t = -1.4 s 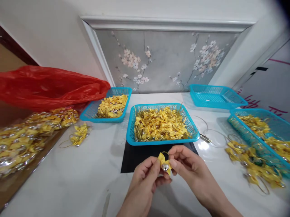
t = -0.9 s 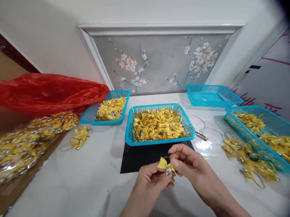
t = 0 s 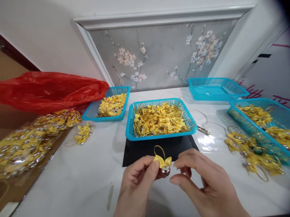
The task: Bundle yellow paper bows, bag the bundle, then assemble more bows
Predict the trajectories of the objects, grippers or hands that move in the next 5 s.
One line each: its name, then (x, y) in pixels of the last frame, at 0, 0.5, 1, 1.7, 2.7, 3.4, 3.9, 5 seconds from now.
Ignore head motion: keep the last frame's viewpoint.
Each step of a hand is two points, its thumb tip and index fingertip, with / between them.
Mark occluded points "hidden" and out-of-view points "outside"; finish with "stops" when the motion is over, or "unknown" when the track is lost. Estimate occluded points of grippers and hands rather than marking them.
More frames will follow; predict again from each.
yellow bow with silver bell and gold loop: (163, 164) (165, 162) (165, 161) (164, 158) (164, 165) (168, 172) (164, 168) (162, 172)
left hand: (161, 162)/(163, 163) (162, 162)/(167, 167) (160, 158)/(167, 167) (160, 154)/(162, 157) (159, 160)/(158, 155) (171, 166)/(173, 174) (167, 161)/(165, 173) (163, 163)/(161, 176)
right hand: (173, 173)/(175, 171) (174, 167)/(170, 169) (171, 158)/(168, 166) (178, 161)/(176, 159) (170, 156)/(170, 172) (167, 161)/(175, 175) (170, 163)/(174, 174) (163, 172)/(171, 189)

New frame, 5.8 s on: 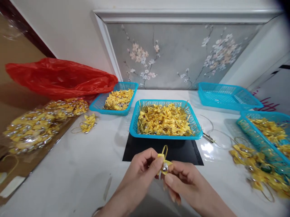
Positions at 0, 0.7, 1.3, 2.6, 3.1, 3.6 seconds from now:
yellow bow with silver bell and gold loop: (164, 165) (165, 169) (164, 180) (55, 164) (78, 166) (93, 196)
left hand: (166, 156)/(160, 172) (168, 160)/(164, 172) (157, 153)/(166, 167) (69, 159)/(71, 157) (88, 160)/(88, 157) (113, 173)/(113, 171)
right hand: (163, 173)/(166, 186) (165, 174)/(164, 180) (170, 169)/(171, 178) unknown

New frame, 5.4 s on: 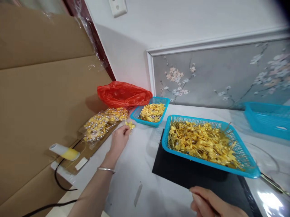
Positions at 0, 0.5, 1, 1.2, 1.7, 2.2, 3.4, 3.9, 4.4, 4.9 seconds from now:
yellow bow with silver bell and gold loop: (128, 127) (117, 133) (121, 129) stops
yellow bow with silver bell and gold loop: hidden hidden hidden hidden (218, 155) (210, 175) (214, 179) (208, 184) (210, 187) (203, 185)
left hand: (131, 128)/(130, 129) (118, 135)/(116, 136) unknown

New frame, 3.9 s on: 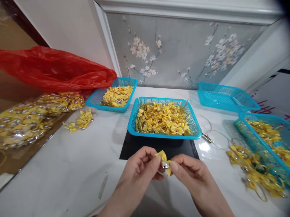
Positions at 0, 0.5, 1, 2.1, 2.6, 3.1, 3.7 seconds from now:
yellow bow with silver bell and gold loop: (164, 163) (166, 166) (161, 166) (169, 165) (167, 170) (164, 166) (162, 169)
left hand: (163, 157)/(162, 163) (169, 175)/(164, 179) (159, 157)/(160, 165) (166, 160)/(165, 177) (167, 160)/(165, 171) (166, 164)/(162, 162) (168, 178)/(155, 150)
right hand: (169, 164)/(168, 176) (173, 162)/(175, 174) (168, 168)/(166, 174) (173, 155)/(169, 160) (170, 162)/(167, 170) (166, 158)/(164, 166) (171, 169)/(170, 164)

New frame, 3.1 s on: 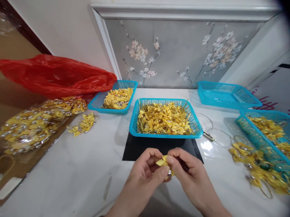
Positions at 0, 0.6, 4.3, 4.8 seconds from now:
yellow bow with silver bell and gold loop: hidden hidden (185, 122) (168, 172)
yellow bow with silver bell and gold loop: hidden hidden (184, 127) (170, 194)
left hand: (168, 164)/(164, 161) (170, 177)/(157, 150) unknown
right hand: (168, 157)/(166, 166) (173, 168)/(172, 164) (184, 120)/(181, 121) (177, 143)/(171, 146)

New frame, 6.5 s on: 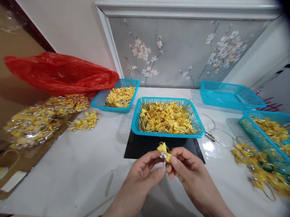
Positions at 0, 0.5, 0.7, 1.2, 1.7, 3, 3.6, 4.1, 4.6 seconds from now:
yellow bow with silver bell and gold loop: (164, 153) (162, 158) (166, 167) (164, 164) (163, 164) (161, 161) (161, 159) (167, 165) (166, 168)
left hand: (164, 164)/(165, 155) (161, 161)/(165, 165) (161, 162)/(167, 164) (160, 163)/(158, 165) (161, 161)/(160, 168) (160, 154)/(158, 165) (169, 166)/(168, 173) (158, 160)/(160, 169) (166, 163)/(165, 173)
right hand: (171, 157)/(170, 162) (175, 157)/(171, 158) (170, 160)/(166, 160) (171, 161)/(170, 160) (167, 163)/(163, 166) (169, 162)/(166, 165) (170, 160)/(169, 171) (175, 160)/(176, 172) (168, 164)/(165, 171)

